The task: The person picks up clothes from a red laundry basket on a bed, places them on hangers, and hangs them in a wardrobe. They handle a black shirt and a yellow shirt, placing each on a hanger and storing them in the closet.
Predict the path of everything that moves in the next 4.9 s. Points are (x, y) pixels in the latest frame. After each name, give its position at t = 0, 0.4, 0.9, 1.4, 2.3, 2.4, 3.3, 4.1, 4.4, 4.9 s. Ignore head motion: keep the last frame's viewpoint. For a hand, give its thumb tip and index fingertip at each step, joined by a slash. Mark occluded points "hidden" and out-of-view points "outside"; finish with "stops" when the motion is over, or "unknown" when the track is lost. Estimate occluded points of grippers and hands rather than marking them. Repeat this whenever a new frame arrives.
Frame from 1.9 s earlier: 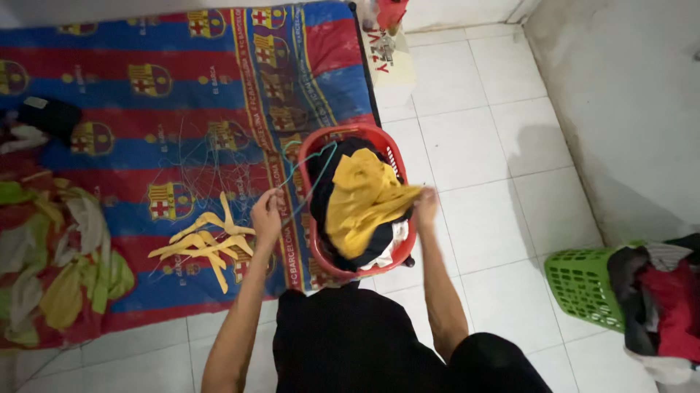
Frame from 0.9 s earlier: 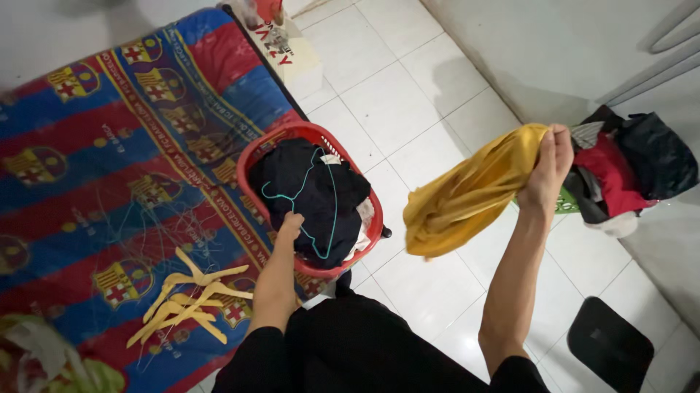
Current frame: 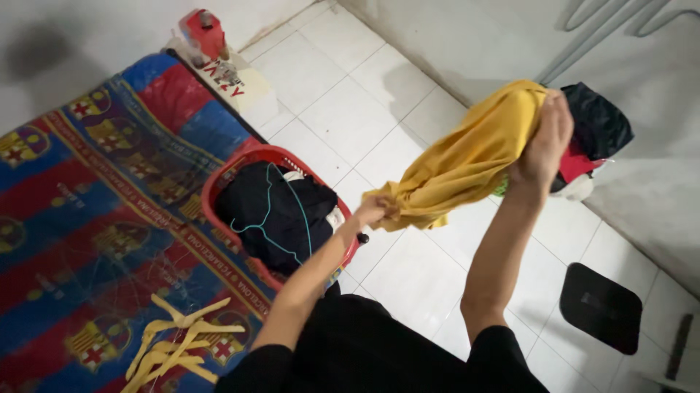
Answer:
yellow shirt: (468, 158) (421, 179) (407, 124) (332, 160) (343, 170) (342, 180) (310, 245) (380, 187) (435, 217) (497, 219)
left hand: (397, 209)/(397, 202) (320, 140)/(317, 139) (283, 42)/(283, 36) (317, 106)/(278, 54) (279, 149)/(282, 160) (280, 134)/(285, 167) (312, 185)/(315, 210) (421, 149)/(421, 150) (437, 118)/(437, 126) (524, 177)/(521, 182)
right hand: (550, 100)/(536, 98) (581, 163)/(581, 166) (587, 137)/(578, 135) (383, 127)/(376, 122) (448, 107)/(447, 102) (429, 106)/(420, 94) (310, 241)/(301, 236) (446, 174)/(446, 169) (509, 193)/(506, 190) (533, 192)/(535, 190)

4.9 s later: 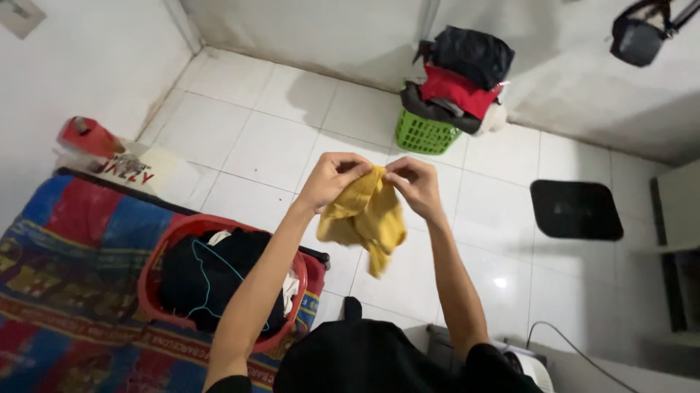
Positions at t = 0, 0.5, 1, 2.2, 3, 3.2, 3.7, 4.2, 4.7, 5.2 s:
yellow shirt: (364, 213) (319, 221) (300, 225) (271, 223) (316, 247) (300, 223) (288, 238) (330, 245) (303, 226) (271, 220)
left hand: (365, 165)/(369, 168) (325, 174)/(330, 177) (298, 152)/(307, 156) (214, 212)/(211, 191) (341, 198)/(346, 199) (268, 182)/(287, 182) (198, 191)/(180, 191) (324, 228)/(328, 224) (249, 178)/(258, 192) (254, 172)/(262, 177)
right hand: (384, 173)/(386, 170) (344, 182)/(345, 180) (332, 280)/(328, 277) (321, 187)/(322, 189) (296, 233)/(299, 230) (290, 245)/(294, 238) (340, 205)/(336, 209) (327, 214)/(331, 195) (387, 236)/(384, 231) (292, 233)/(298, 221)

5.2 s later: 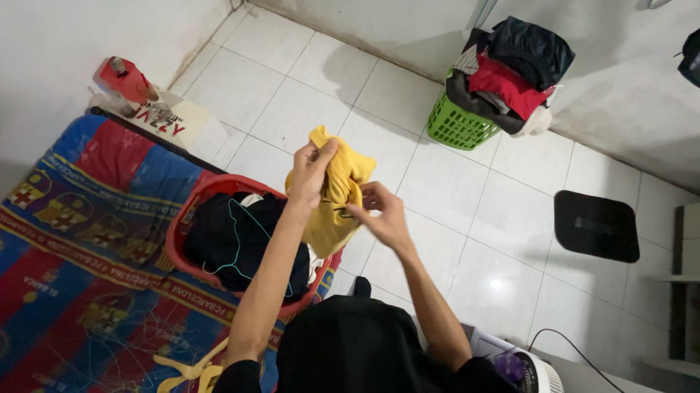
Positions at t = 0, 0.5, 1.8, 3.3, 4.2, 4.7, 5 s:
yellow shirt: (337, 191) (325, 187) (361, 221) (355, 218) (397, 210) (367, 203) (365, 204)
left hand: (332, 141)/(337, 147) (248, 135)/(258, 148) (325, 187)/(327, 183) (351, 174)/(348, 177) (344, 229)/(346, 200) (301, 183)/(298, 173) (275, 178)/(283, 168)
right hand: (353, 208)/(360, 196) (409, 201)/(416, 204) (399, 188)/(400, 192) (381, 192)/(382, 184) (453, 166)/(443, 162) (441, 172)/(432, 168) (440, 170)/(432, 166)

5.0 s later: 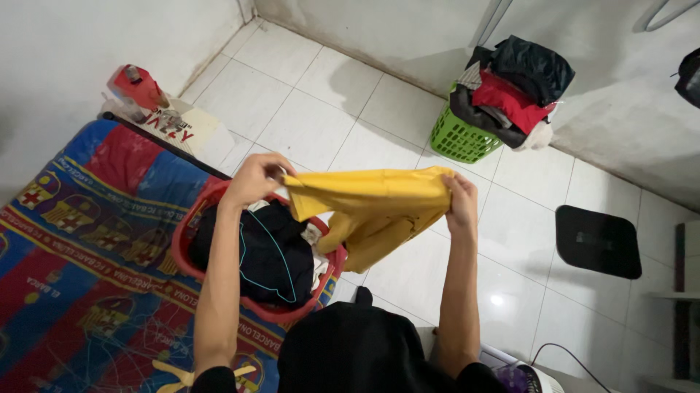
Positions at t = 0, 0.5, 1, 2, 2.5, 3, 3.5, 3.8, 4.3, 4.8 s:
yellow shirt: (372, 207) (378, 215) (345, 206) (358, 207) (351, 203) (337, 217) (367, 228) (368, 222) (366, 215) (373, 214)
left hand: (285, 180)/(293, 170) (374, 188)/(377, 177) (346, 156)/(350, 146) (337, 171)/(336, 176) (353, 170)/(362, 176) (324, 174)/(306, 179) (369, 212)/(367, 208) (359, 195)/(364, 198) (354, 200)/(353, 199) (367, 202)/(363, 181)
right hand: (445, 176)/(437, 172) (388, 193)/(386, 173) (372, 208)/(372, 209) (403, 196)/(400, 195) (356, 223)/(358, 214) (373, 196)/(368, 200) (392, 188)/(394, 198) (390, 207)/(392, 208) (411, 190)/(415, 196) (420, 188)/(420, 198)

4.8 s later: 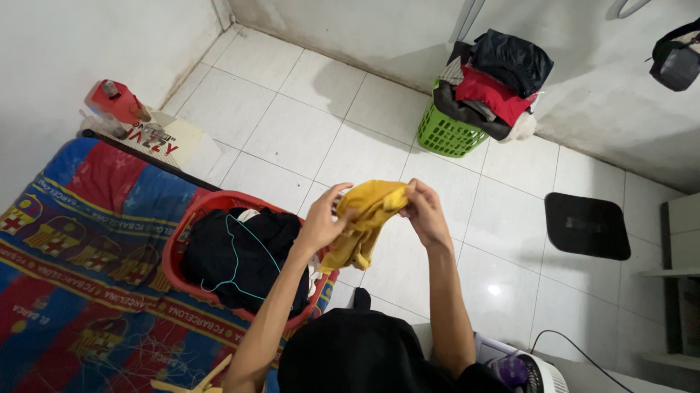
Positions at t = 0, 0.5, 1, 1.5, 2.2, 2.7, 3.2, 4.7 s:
yellow shirt: (363, 218) (375, 230) (341, 219) (339, 216) (377, 185) (401, 209) (344, 213) (231, 240)
left hand: (357, 206)/(351, 186) (367, 198)/(366, 206) (345, 177)/(343, 182) (315, 166)/(314, 172) (357, 236)/(341, 192) (340, 173)/(335, 177) (349, 196)/(342, 177) (179, 215)/(177, 209)
right hand: (409, 189)/(409, 200) (402, 196)/(405, 205) (397, 199)/(398, 195) (379, 203)/(377, 197) (404, 162)/(402, 161) (506, 182)/(509, 183) (411, 188)/(405, 182) (267, 283)/(266, 266)

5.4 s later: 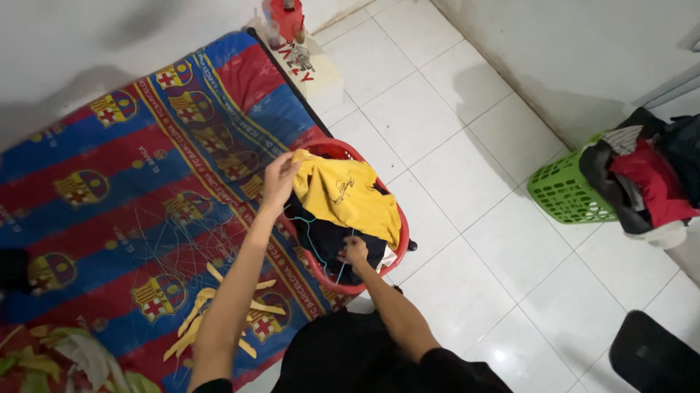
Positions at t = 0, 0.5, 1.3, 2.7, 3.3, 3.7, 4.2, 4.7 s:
yellow shirt: (342, 194) (350, 187) (390, 219) (487, 241) (500, 246) (507, 246) (517, 235) (504, 211)
teal wire hanger: (328, 240) (466, 241) (492, 211) (614, 258) (630, 222) (647, 225) (560, 217) (536, 213)
left hand: (299, 162)/(299, 156) (310, 138)/(309, 130) (450, 221)/(441, 226) (531, 216)/(519, 209) (550, 210)/(536, 203) (563, 212)/(551, 205) (575, 179)/(553, 184) (592, 159)/(569, 161)
right hand: (344, 236)/(341, 235) (457, 240)/(446, 238) (501, 240)/(497, 231) (645, 284)/(638, 282) (655, 256)/(647, 251) (674, 261)/(664, 258) (571, 255)/(565, 249) (529, 243)/(528, 235)

